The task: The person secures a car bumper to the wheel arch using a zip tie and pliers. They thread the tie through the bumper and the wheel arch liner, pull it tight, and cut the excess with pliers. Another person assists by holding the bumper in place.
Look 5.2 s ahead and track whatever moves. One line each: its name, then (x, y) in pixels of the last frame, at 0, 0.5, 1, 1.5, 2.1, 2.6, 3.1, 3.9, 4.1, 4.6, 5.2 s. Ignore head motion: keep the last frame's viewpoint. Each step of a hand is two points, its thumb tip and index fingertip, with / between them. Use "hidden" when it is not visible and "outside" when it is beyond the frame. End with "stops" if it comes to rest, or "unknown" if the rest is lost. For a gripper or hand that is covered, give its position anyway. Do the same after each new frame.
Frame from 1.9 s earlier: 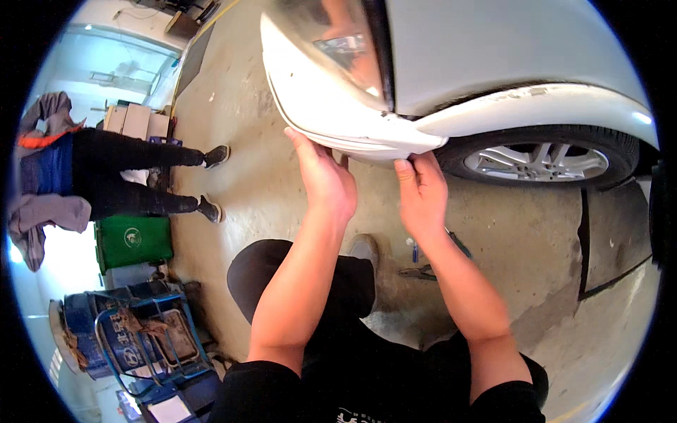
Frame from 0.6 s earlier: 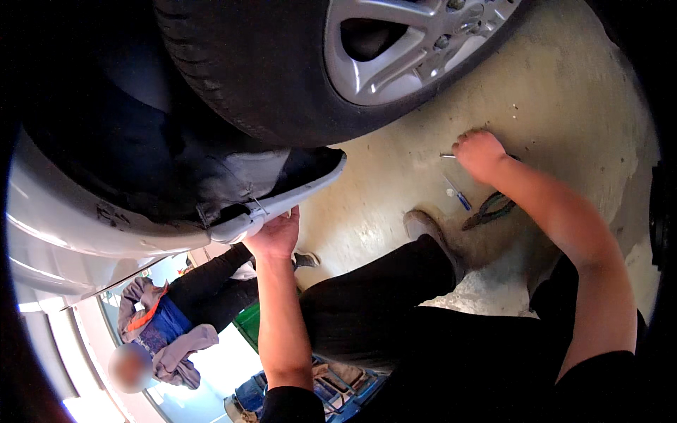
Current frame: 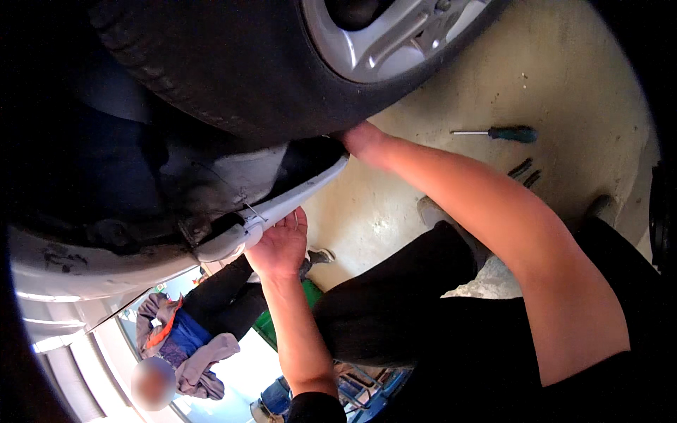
left hand: (246, 215)/(268, 199) (236, 205)/(258, 187) (227, 213)/(254, 173) (235, 223)/(258, 196) (263, 212)/(281, 195) (262, 210)/(281, 193) (262, 210)/(282, 192) (263, 212)/(283, 193) (254, 212)/(274, 194) (240, 250)/(274, 212) (220, 260)/(262, 219)
right hand: (328, 129)/(318, 122) (319, 134)/(311, 130) (286, 135)/(269, 122) (290, 189)/(293, 174) (244, 202)/(248, 205) (244, 196)/(246, 200) (238, 206)/(243, 195) (250, 198)/(267, 195) (250, 196)/(269, 204) (323, 179)/(356, 190) (440, 216)/(457, 231)

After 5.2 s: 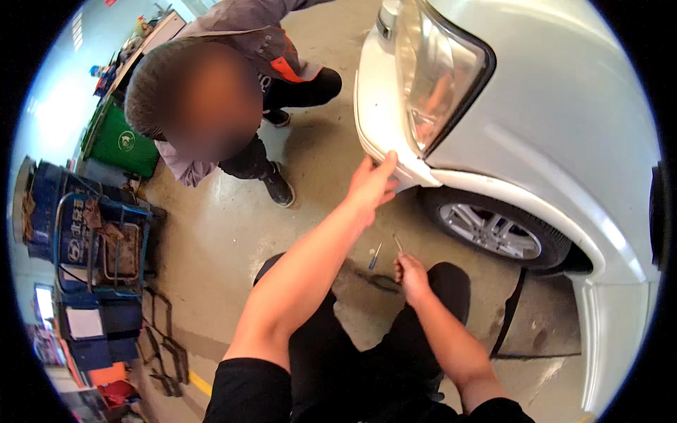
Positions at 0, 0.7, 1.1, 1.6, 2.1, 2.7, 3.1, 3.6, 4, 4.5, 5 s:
green-handled screwdriver: (399, 246) (399, 246) (399, 246) (399, 246) (399, 246) (407, 264) (402, 275) (388, 252) (376, 281) (383, 283) (387, 294)
green-handled pliers: (380, 281) (380, 281) (380, 281) (380, 281) (380, 281) (380, 281) (380, 281) (380, 281) (376, 281) (385, 281) (390, 296)
left hand: (395, 153)/(379, 155) (305, 290)/(295, 270) (320, 317)/(319, 302) (349, 333)/(349, 321) (349, 335)/(351, 323) (341, 346)/(341, 335) (341, 350)/(342, 340) (335, 347)/(337, 337) (341, 333)/(341, 322) (351, 327)/(353, 308) (362, 323)/(359, 307)
right hand: (401, 250)/(397, 261) (374, 253)/(388, 250) (395, 282)/(413, 267) (406, 243)/(416, 238) (424, 177)/(426, 173) (405, 280)/(417, 267) (401, 286)/(415, 278) (381, 263)/(392, 258) (371, 294)/(384, 281) (378, 294)/(393, 284) (379, 299)/(395, 291)

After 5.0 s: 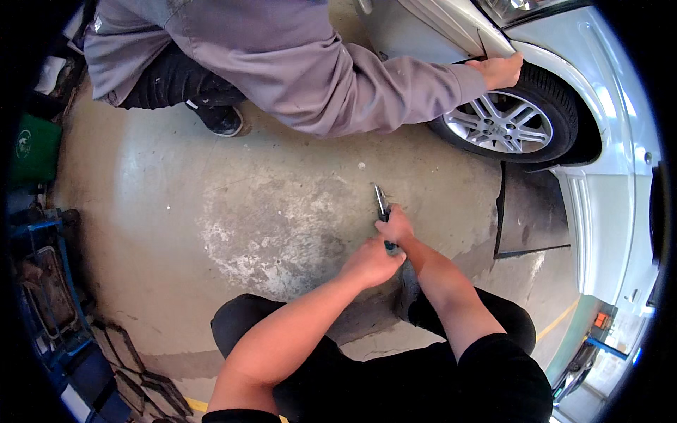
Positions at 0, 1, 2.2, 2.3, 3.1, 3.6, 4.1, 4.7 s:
green-handled screwdriver: (384, 216) (402, 250) (380, 246) (375, 247) (383, 242) (393, 246) (389, 243) (365, 244)
green-handled pliers: (385, 217) (412, 250) (392, 246) (388, 248) (396, 243) (405, 246) (402, 243) (380, 243)
small blue screwdriver: hidden hidden (386, 204) (382, 203) (391, 200) (404, 204) (398, 207) hidden
left hand: (406, 253)/(382, 236) (413, 221)/(419, 230) (401, 228)/(397, 227) (398, 226)/(394, 226) (403, 222)/(399, 222) (415, 227)/(412, 229) (411, 227)/(409, 234) (387, 224)/(384, 226)
right hand: (380, 223)/(392, 209) (405, 280)/(417, 237) (518, 50)/(503, 39) (522, 56)/(508, 50) (503, 45)/(491, 40) (502, 32)/(500, 30) (451, 269)/(456, 262) (443, 195)/(445, 179)

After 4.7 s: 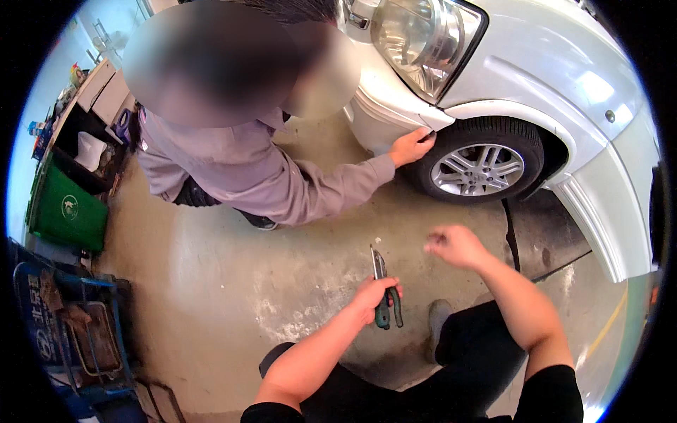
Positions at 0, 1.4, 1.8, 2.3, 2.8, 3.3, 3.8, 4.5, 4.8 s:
green-handled screwdriver: (380, 296) (369, 293) (375, 304) (390, 389) outside outside outside outside hidden
green-handled pliers: (390, 293) (381, 288) (386, 297) (402, 381) outside outside outside outside hidden
left hand: (395, 279)/(395, 281) (382, 272)/(379, 274) (390, 285)/(383, 288) (393, 369)/(388, 374) outside outside outside outside outside
right hand: (428, 246)/(431, 233) (416, 181)/(405, 182) (434, 267)/(421, 270) (428, 351)/(417, 359) (528, 395)/(502, 415) unknown

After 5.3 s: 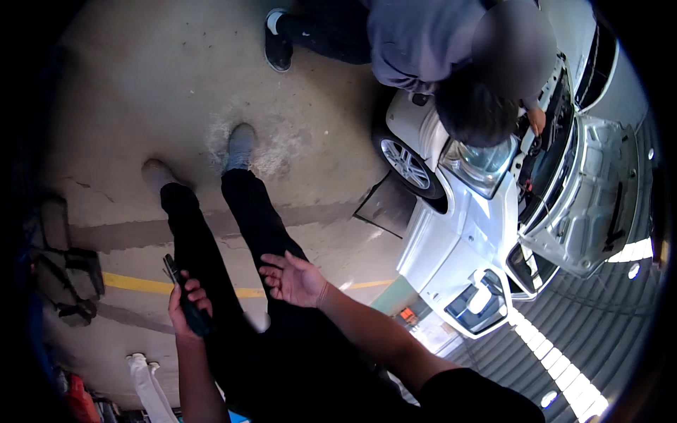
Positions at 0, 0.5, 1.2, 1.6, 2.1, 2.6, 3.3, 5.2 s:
green-handled screwdriver: (186, 302) (183, 280) (181, 283) (188, 284) (182, 286) (183, 281) (171, 334) hidden
green-handled pliers: (189, 298) (180, 266) (179, 267) (185, 268) (182, 272) (182, 270) (172, 321) hidden
left hand: (177, 286)/(183, 273) (174, 283)/(185, 268) (173, 286)/(184, 273) (180, 288)/(191, 278) (177, 293)/(187, 284) (177, 292)/(188, 283) (157, 312)/(173, 314) unknown
right hand: (287, 249)/(264, 257) (270, 236)/(243, 246) (259, 235)/(235, 245) (262, 238)/(238, 249) (264, 237)/(240, 251) (258, 231)/(234, 243) (248, 279)/(226, 286) unknown

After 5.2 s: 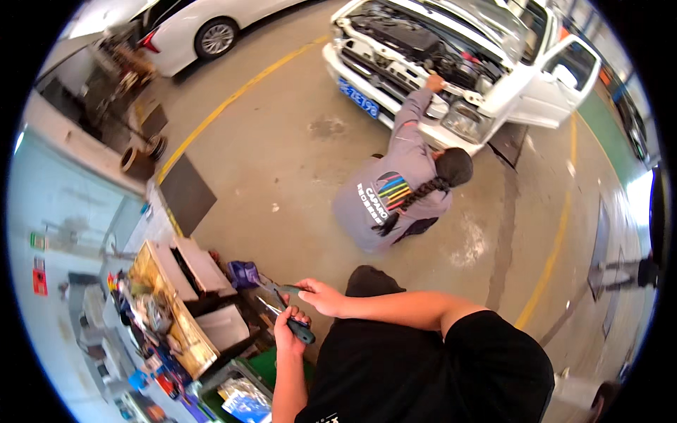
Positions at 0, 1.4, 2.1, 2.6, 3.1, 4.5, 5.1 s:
green-handled screwdriver: (290, 323) (195, 328) (189, 328) (199, 324) (236, 298) (524, 285) (568, 323)
green-handled pliers: (289, 290) (278, 293) (274, 304) (263, 300) (310, 310) (522, 336) (554, 367)
metal T-handle socket wrench: hidden (190, 320) (187, 322) (189, 307) (255, 283) (538, 280) (579, 323)
left hand: (290, 308)/(288, 297) (198, 327)/(196, 325) (192, 329)/(191, 331) (200, 312)/(201, 311) (233, 306)/(236, 305) (533, 291)/(535, 287) (569, 333)/(571, 328)
right hand: (300, 293)/(295, 287) (276, 275)/(274, 279) (274, 287)/(272, 288) (266, 287)/(261, 291) (319, 299)/(307, 303) (529, 335)/(528, 326) (558, 367)/(558, 364)

